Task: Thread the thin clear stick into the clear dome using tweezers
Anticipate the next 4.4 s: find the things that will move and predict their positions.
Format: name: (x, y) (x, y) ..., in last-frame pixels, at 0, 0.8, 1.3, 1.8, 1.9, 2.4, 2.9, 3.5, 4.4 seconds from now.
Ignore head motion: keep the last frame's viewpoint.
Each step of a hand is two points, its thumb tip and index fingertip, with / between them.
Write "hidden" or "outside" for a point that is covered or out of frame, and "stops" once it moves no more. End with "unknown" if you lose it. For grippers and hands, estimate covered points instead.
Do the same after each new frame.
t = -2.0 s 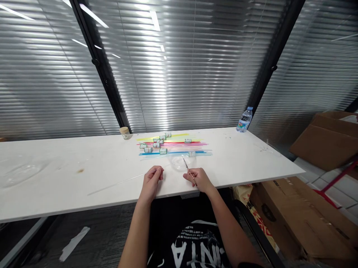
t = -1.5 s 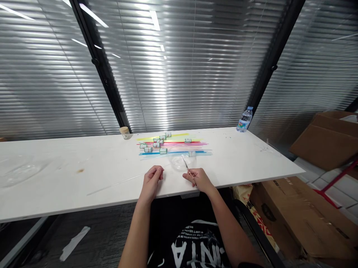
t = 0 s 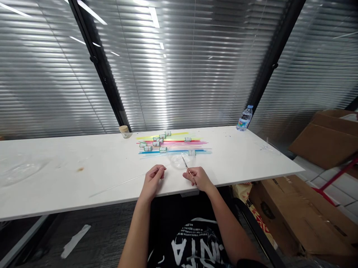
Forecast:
thin clear stick: (137, 178) (137, 177) (137, 177) (137, 177) (137, 177) (137, 178) (138, 177) (139, 178) (144, 171)
left hand: (164, 168)/(166, 171) (163, 167)/(165, 171) (162, 166)/(164, 168) (162, 167)/(164, 169) (163, 167)/(164, 169) (163, 167)/(164, 168) (163, 167)/(165, 167) (166, 168)/(168, 169) (150, 162)/(150, 172)

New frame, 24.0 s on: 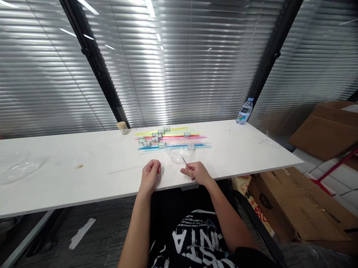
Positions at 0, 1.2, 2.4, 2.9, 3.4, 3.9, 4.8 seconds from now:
left hand: (160, 160)/(159, 168) (160, 160)/(159, 165) (162, 161)/(164, 166) (162, 162)/(162, 162) (154, 162)/(154, 164) stops

